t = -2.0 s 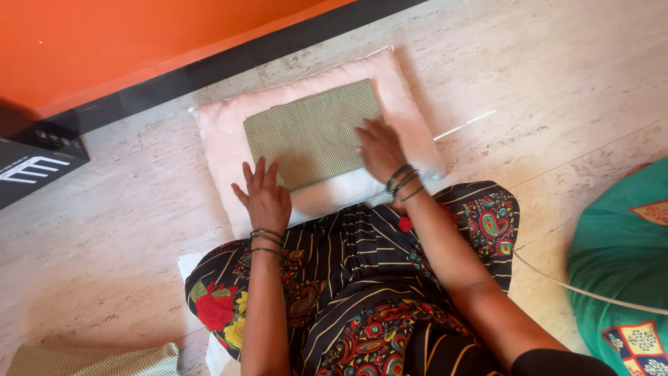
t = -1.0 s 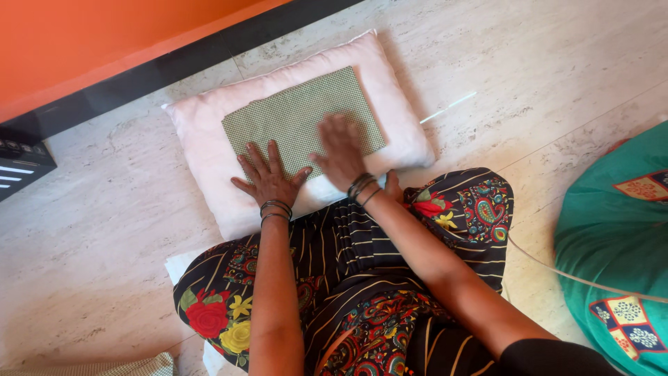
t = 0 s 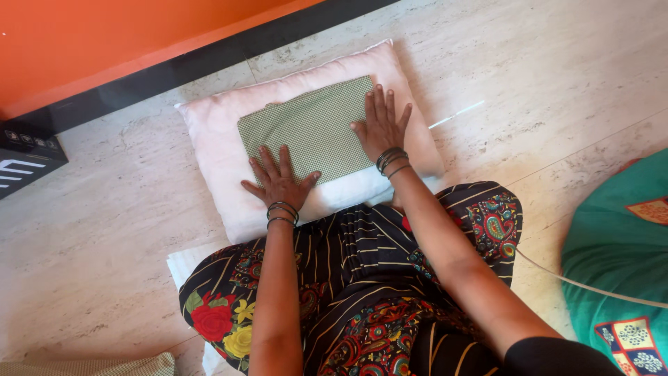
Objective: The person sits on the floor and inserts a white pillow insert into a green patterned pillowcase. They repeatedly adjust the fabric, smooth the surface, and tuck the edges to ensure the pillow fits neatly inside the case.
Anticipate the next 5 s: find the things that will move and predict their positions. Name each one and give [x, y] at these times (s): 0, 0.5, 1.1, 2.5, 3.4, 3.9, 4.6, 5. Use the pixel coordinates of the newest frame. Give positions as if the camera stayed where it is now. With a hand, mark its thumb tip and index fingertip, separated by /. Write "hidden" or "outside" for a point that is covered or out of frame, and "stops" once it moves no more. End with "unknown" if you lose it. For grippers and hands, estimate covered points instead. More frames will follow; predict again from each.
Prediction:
white pillow: [310, 137] [310, 137] [310, 137] [310, 137] [320, 132] [463, 96] [551, 98] [560, 91]
folded green checked pillowcase: [314, 134] [314, 134] [314, 134] [314, 134] [321, 122] [486, 81] [584, 87] [588, 82]
green checked pillowcase: [99, 367] [99, 367] [99, 367] [99, 367] [99, 367] [110, 351] [125, 331] [133, 320]
left hand: [321, 174]/[282, 146] [345, 123]/[333, 103] [268, 138]/[239, 123] [320, 188]/[283, 155] [262, 192]/[256, 183] [190, 244]/[178, 233] [155, 315]/[145, 306] [159, 291]/[153, 276]
right hand: [349, 122]/[370, 93] [329, 146]/[337, 115] [325, 145]/[329, 118] [325, 128]/[329, 98] [295, 186]/[279, 169] [436, 122]/[433, 120] [543, 141]/[552, 130] [538, 145]/[551, 129]

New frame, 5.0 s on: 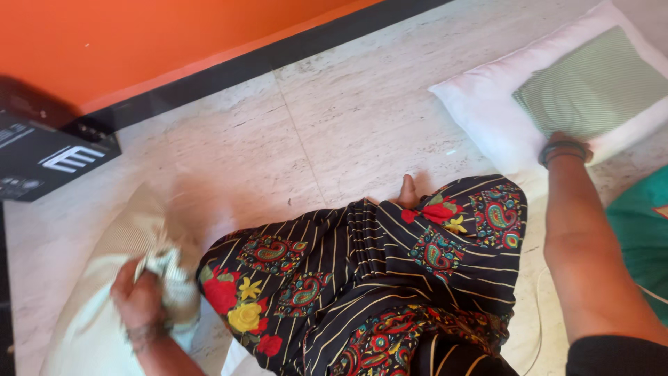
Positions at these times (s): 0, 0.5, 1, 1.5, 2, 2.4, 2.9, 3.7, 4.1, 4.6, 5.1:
white pillow: [564, 96] [564, 99] [551, 99] [577, 82] [603, 95] stops
folded green checked pillowcase: [592, 87] [592, 87] [586, 84] [612, 70] [635, 77] stops
green checked pillowcase: [120, 292] [266, 168] [349, 142] [339, 128] [311, 152] [341, 113] [329, 128] [302, 135] [286, 143] [279, 134] [303, 118]
white pillow insert: [120, 292] [259, 169] [304, 158] [296, 152] [292, 164] [325, 122] [327, 134] [363, 207] [338, 198] [317, 217] [283, 223]
left hand: [150, 271]/[147, 256] [334, 193]/[342, 180] [365, 219]/[341, 178] [290, 204]/[252, 199] [292, 204]/[262, 204] [308, 202]/[305, 194] [276, 205]/[302, 195] [263, 205]/[295, 186] [290, 211]/[299, 180] [276, 204]/[266, 184] [365, 237]/[363, 223]
right hand: [543, 152]/[558, 136] [545, 157]/[553, 145] [547, 139]/[562, 135] [531, 131]/[530, 107] [397, 109]/[423, 99] [416, 78]/[423, 55] [326, 248]/[303, 218] [348, 243]/[336, 239] [339, 190]/[327, 184] [327, 215]/[324, 206] [302, 214]/[302, 215]

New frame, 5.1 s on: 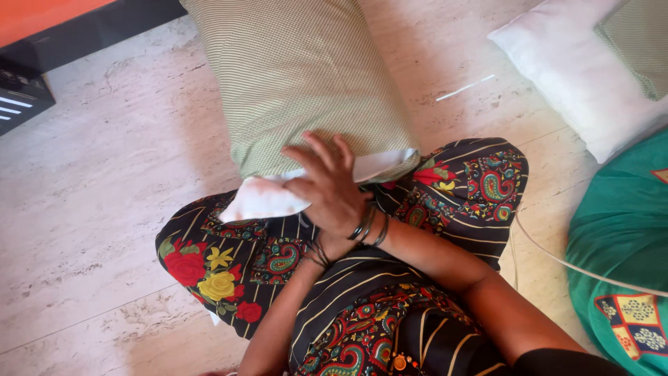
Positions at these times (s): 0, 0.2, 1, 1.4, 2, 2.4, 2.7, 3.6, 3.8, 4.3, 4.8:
green checked pillowcase: [301, 78] [298, 83] [280, 84] [276, 87] [278, 90] [288, 93] [295, 90] [294, 79] [291, 73] [299, 69] [298, 73]
white pillow insert: [269, 196] [263, 211] [263, 193] [263, 195] [324, 196] [321, 204] [361, 175] [382, 156] [342, 172] [344, 181] [333, 195]
left hand: [357, 209]/[354, 194] [338, 183]/[352, 169] [335, 185]/[358, 187] [326, 185]/[346, 205] [378, 212]/[386, 226] [380, 200]/[391, 184] [382, 206]/[393, 191] [275, 186]/[264, 169] [248, 169]/[255, 167] [263, 157]/[257, 155] [294, 177]/[263, 144]
right hand: [293, 188]/[292, 189] [294, 216]/[280, 206] [375, 159]/[374, 125] [382, 138]/[372, 129] [373, 100]/[367, 93] [335, 213]/[331, 180] [312, 226]/[281, 189] [334, 185]/[302, 181] [337, 195]/[301, 184] [320, 222]/[281, 205] [385, 147]/[395, 148]

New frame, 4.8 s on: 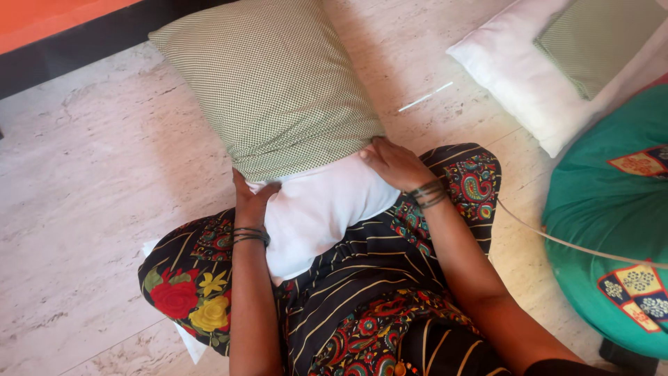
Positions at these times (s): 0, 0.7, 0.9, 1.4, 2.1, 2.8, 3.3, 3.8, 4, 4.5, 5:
green checked pillowcase: [273, 86] [260, 80] [255, 78] [242, 82] [280, 95] [282, 96] [301, 81] [298, 121] [293, 109] [279, 103] [268, 105]
white pillow insert: [318, 204] [313, 190] [315, 188] [316, 186] [317, 211] [315, 219] [303, 204] [346, 248] [331, 239] [316, 226] [315, 221]
left hand: [278, 190]/[242, 159] [247, 172]/[246, 182] [260, 187]/[239, 173] [265, 187]/[251, 168] [263, 186]/[262, 174] [248, 165]/[244, 164] [258, 105]/[238, 116] [298, 168]/[275, 171] [288, 155]/[277, 154] [345, 168]/[340, 166] [345, 172]/[342, 163]
right hand: [365, 153]/[375, 152] [366, 144]/[362, 120] [358, 140]/[368, 94] [335, 109]/[351, 87] [362, 157]/[376, 116] [357, 160]/[359, 123] [337, 178]/[343, 137] [394, 194]/[381, 137] [368, 199]/[376, 163] [372, 150]/[355, 146] [365, 114]/[354, 115]

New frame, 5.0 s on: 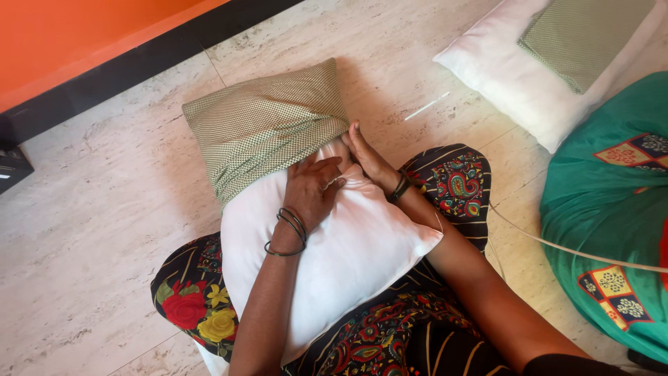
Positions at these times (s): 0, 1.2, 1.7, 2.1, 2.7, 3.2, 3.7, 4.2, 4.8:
green checked pillowcase: [265, 123] [258, 123] [272, 116] [271, 112] [270, 106] [265, 111] [260, 98] [257, 101] [271, 96]
white pillow insert: [318, 232] [314, 235] [316, 230] [316, 223] [316, 217] [313, 226] [307, 215] [307, 210] [312, 207]
left hand: [342, 181]/[340, 173] [230, 207]/[216, 183] [229, 181]/[231, 178] [222, 167]/[213, 162] [209, 159]/[212, 162] [256, 172]/[218, 163] [267, 178]/[217, 150] [263, 181]/[222, 146] [336, 178]/[337, 170]
right hand: [359, 124]/[350, 125] [242, 239]/[247, 219] [252, 236]/[257, 217] [254, 239]/[258, 221] [253, 236]/[257, 219] [253, 177]/[259, 174] [270, 125]/[261, 118] [314, 110]/[308, 96] [357, 118]/[348, 113]

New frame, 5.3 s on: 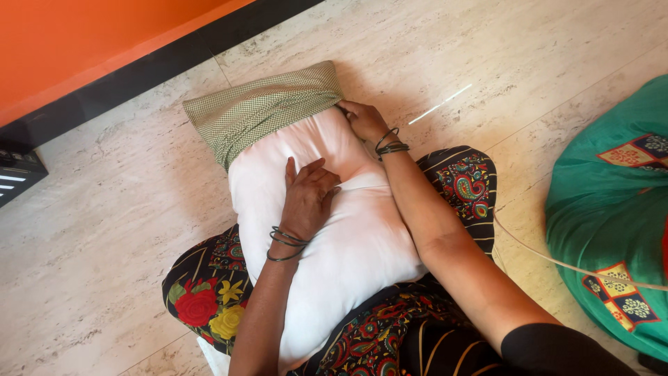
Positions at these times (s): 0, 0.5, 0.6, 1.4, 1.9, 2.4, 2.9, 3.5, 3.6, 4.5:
green checked pillowcase: [265, 107] [256, 109] [255, 103] [248, 118] [269, 107] [274, 99] [276, 94] [264, 97] [266, 96] [273, 100]
white pillow insert: [315, 209] [313, 212] [313, 208] [309, 218] [315, 222] [314, 219] [321, 209] [317, 212] [318, 216] [328, 219]
left hand: [335, 190]/[338, 184] [322, 201]/[331, 195] [322, 202]/[330, 197] [200, 175]/[184, 172] [216, 146]/[216, 158] [269, 100]/[241, 86] [350, 149]/[340, 150] [342, 165]/[341, 161] [338, 175]/[338, 171] [212, 136]/[221, 141]
right hand: [350, 114]/[339, 100] [340, 102]/[334, 118] [343, 100]/[338, 106] [247, 194]/[238, 198] [262, 203]/[256, 203] [290, 158]/[291, 159] [346, 100]/[341, 108] [300, 113]/[304, 107] [269, 136]/[265, 126] [268, 193]/[272, 187]

